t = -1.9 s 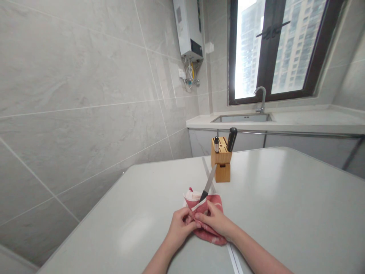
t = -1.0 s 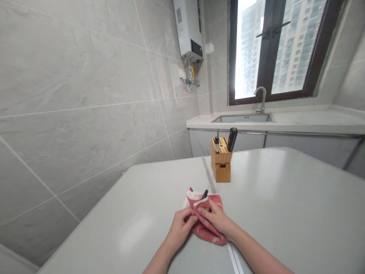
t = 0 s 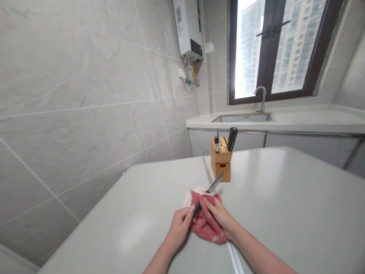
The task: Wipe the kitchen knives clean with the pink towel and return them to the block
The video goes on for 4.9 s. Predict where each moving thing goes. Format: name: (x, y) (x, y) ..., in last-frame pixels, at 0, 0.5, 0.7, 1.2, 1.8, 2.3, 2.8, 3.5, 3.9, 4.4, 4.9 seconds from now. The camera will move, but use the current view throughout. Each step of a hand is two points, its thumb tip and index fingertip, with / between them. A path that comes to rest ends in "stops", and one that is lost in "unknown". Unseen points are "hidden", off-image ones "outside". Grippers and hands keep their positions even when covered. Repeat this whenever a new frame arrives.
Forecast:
small black-handled knife: (209, 190) (205, 199) (204, 199) (204, 199) (207, 190) (205, 190) (203, 190) (205, 190) (208, 190) (204, 199) (204, 196)
left hand: (193, 209)/(196, 224) (190, 207)/(194, 223) (190, 207)/(194, 223) (191, 207)/(194, 222) (197, 215)/(198, 226) (198, 216)/(199, 224) (203, 224)/(198, 228) (200, 218)/(199, 226) (197, 213)/(191, 225) (192, 209)/(188, 223) (187, 205)/(187, 219)
right hand: (203, 197)/(200, 198) (208, 192)/(201, 192) (209, 191)/(201, 191) (208, 192)/(201, 193) (199, 206)/(198, 202) (197, 210)/(196, 202) (196, 217)/(195, 203) (198, 205)/(196, 204) (203, 197)/(199, 199) (208, 192)/(201, 193) (208, 191)/(202, 190)

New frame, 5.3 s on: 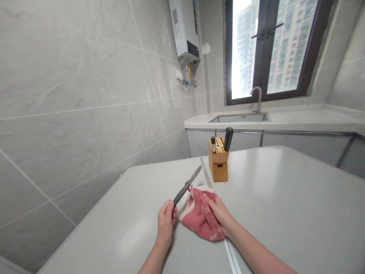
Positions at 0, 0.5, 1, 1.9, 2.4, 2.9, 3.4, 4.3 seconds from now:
small black-handled knife: (188, 184) (181, 166) (212, 131) (218, 131) (220, 133) (221, 137) (221, 138) hidden
pink towel: (200, 215) (205, 215) (208, 215) (209, 216) stops
left hand: (173, 201)/(177, 212) (163, 183)/(164, 195) (213, 126)/(203, 142) (229, 126)/(221, 134) (234, 121)/(222, 130) (231, 126)/(222, 131) (231, 127)/(220, 131) (241, 129)/(231, 131)

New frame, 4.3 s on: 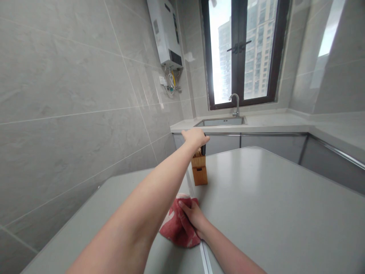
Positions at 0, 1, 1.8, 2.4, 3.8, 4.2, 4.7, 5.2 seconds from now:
pink towel: (181, 223) (177, 226) (168, 227) (168, 227) (183, 215) (183, 215) (177, 215) (170, 223)
black-handled cleaver: (204, 146) (173, 113) (147, 201) (149, 207) (171, 204) (172, 205) (169, 200) (171, 199)
left hand: (208, 137)/(200, 138) (109, 73)/(119, 90) (95, 226)/(97, 234) (95, 227)/(100, 233) (135, 223)/(136, 232) (144, 233)/(144, 237) (144, 227)/(146, 229) (145, 228)/(148, 229)
right hand: (181, 201)/(178, 200) (178, 204)/(174, 204) (172, 203)/(169, 201) (174, 200)/(170, 199) (183, 198)/(183, 198) (183, 197)/(183, 196) (181, 196)/(182, 196) (172, 206)/(171, 205)

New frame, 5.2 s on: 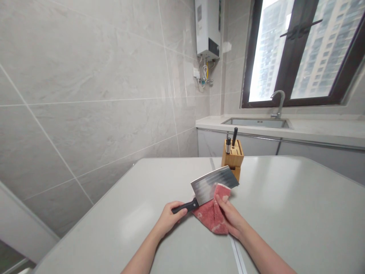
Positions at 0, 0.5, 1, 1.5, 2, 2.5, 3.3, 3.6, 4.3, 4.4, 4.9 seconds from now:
black-handled cleaver: (207, 190) (207, 190) (207, 189) (210, 187) (213, 187) (214, 187) (215, 187) (215, 187) stops
left hand: (188, 209)/(188, 210) (190, 212)/(190, 213) (189, 212)/(190, 211) (192, 213)/(193, 211) (195, 216)/(197, 213) (196, 217)/(198, 214) (195, 216)/(195, 215) (195, 216)/(195, 215) (195, 215)/(195, 213) stops
right hand: (216, 196)/(213, 195) (212, 198)/(211, 200) (212, 211)/(214, 205) (210, 204)/(213, 206) (207, 207)/(211, 209) (208, 205)/(211, 206) (209, 203)/(211, 203) (210, 202)/(214, 205) (212, 200)/(213, 200) (212, 199)/(213, 199) (215, 198)/(217, 199)

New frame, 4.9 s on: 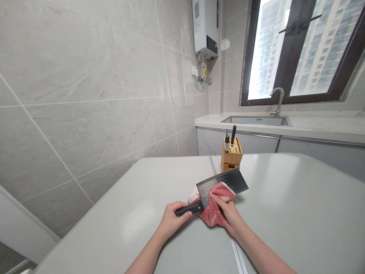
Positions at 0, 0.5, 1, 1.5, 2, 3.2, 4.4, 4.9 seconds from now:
pink towel: (214, 207) (216, 206) (219, 203) (226, 200) (232, 197) (236, 197) (228, 197) (226, 200)
right hand: (214, 196)/(215, 198) (214, 195)/(215, 195) (219, 192)/(221, 194) (227, 187)/(229, 189) (234, 184)/(235, 185) (241, 181)/(238, 181) (230, 185)/(227, 183) (228, 185)/(228, 187)

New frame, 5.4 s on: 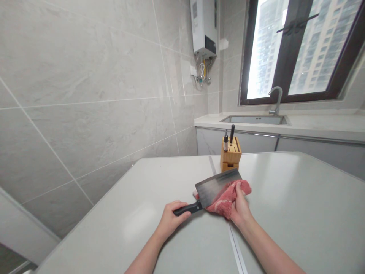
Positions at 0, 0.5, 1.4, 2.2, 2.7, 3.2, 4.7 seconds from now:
pink towel: (228, 200) (225, 203) (213, 210) (212, 214) (211, 214) (211, 212) (234, 199)
right hand: (236, 181)/(228, 182) (226, 184)/(225, 184) (211, 195)/(208, 196) (202, 206)/(201, 203) (202, 205)/(201, 204) (208, 198)/(207, 202) (242, 179)/(235, 178)

